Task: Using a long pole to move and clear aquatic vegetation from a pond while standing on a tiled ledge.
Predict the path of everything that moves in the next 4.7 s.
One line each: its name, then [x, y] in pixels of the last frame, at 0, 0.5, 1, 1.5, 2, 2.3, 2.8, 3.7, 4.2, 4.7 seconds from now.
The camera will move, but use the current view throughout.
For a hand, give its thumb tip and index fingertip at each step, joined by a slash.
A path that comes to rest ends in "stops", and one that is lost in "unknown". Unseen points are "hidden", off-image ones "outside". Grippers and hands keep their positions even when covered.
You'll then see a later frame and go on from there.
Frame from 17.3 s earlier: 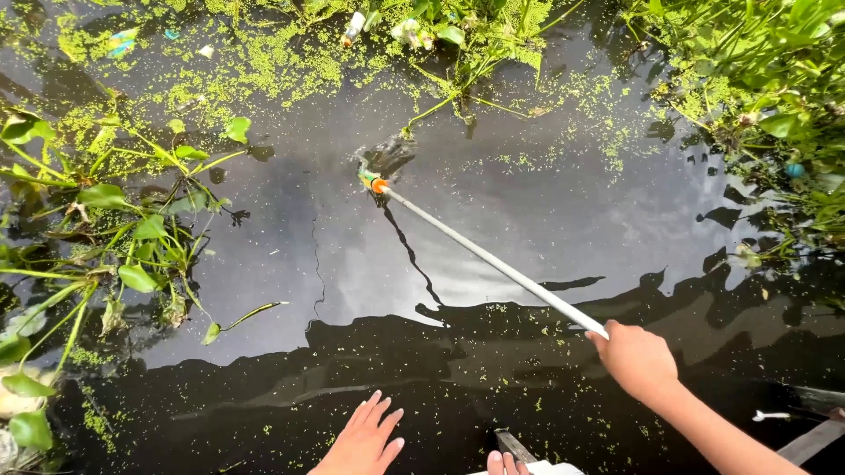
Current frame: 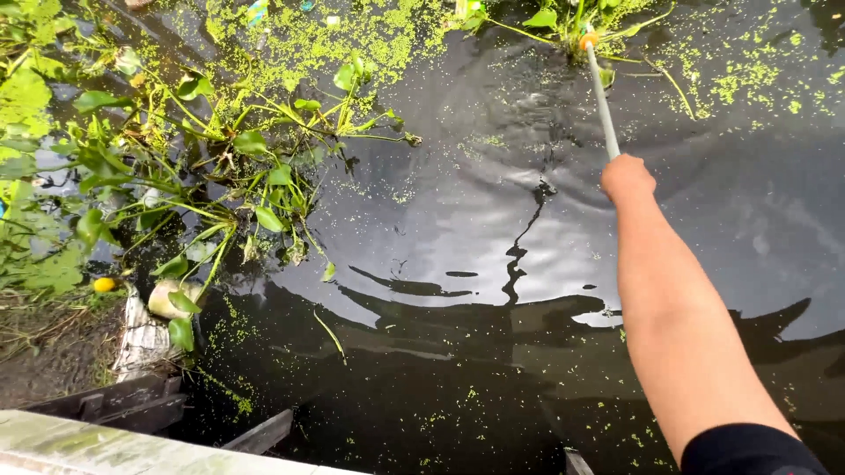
long grey pole with orange collar: [603, 108] [599, 154] [582, 216] [558, 298] [559, 331] [551, 272] [457, 261] [309, 299] [261, 333] [295, 342]
water hyacinth clump with radiating stalks: [576, 26] [572, 55] [530, 88] [453, 129] [440, 148] [423, 149] [375, 164] [149, 242] [55, 296] [30, 315]
right hand: [610, 166]/[624, 176] [635, 241]/[643, 237] [631, 304]/[634, 298] [609, 403]/[631, 414] outside [599, 455]/outside [487, 378]/[500, 362] [361, 404]/[371, 382] [317, 444]/[331, 422] outside

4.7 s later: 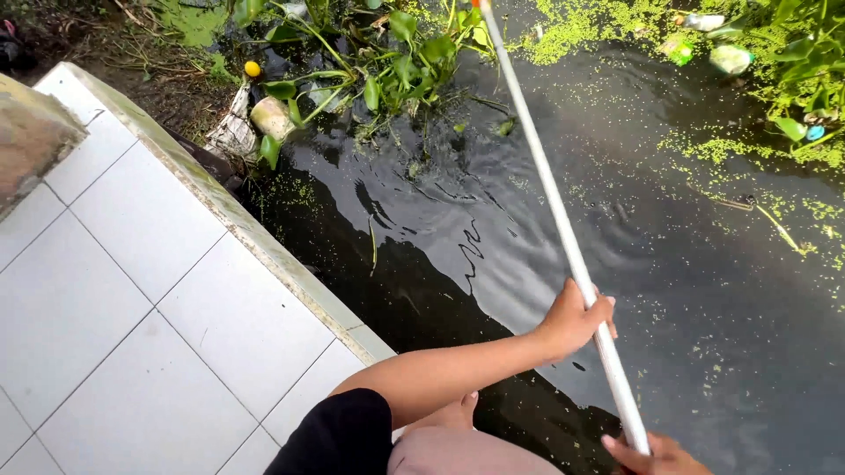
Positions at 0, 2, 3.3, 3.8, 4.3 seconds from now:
long grey pole with orange collar: [561, 222] outside outside outside [832, 289]
right hand: [601, 429]/[623, 444] [815, 316]/[820, 328] [829, 362]/[832, 378] [824, 385]/[822, 399] [803, 398]/[802, 414]

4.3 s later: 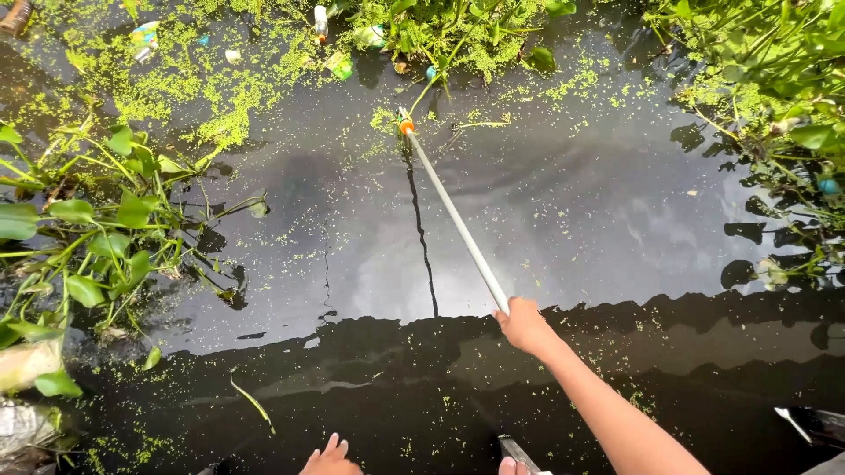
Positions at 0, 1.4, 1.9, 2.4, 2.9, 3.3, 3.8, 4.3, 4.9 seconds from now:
long grey pole with orange collar: [457, 220] [372, 277] [371, 233] [350, 196] [324, 236] [288, 251] [244, 281] [279, 215] [313, 211]
long-stemmed water hyacinth sprig: [428, 86] [428, 86] [428, 86] [428, 86] [249, 158] [231, 159] [217, 162] [215, 149] [215, 149]
left hand: outside/[362, 474] [402, 294]/[405, 292] [401, 278]/[403, 278] [383, 211]/[380, 212] [359, 264]/[356, 258] [320, 287]/[317, 281] [280, 312]/[275, 306] [300, 259]/[294, 244] [357, 259]/[351, 253]
right hand: [497, 311]/[509, 320] [436, 380]/[451, 392] [429, 383]/[444, 401] [385, 280]/[403, 292] [346, 320]/[364, 324] [311, 346]/[329, 348] [283, 372]/[302, 372] [309, 335]/[323, 345] [343, 294]/[362, 298]

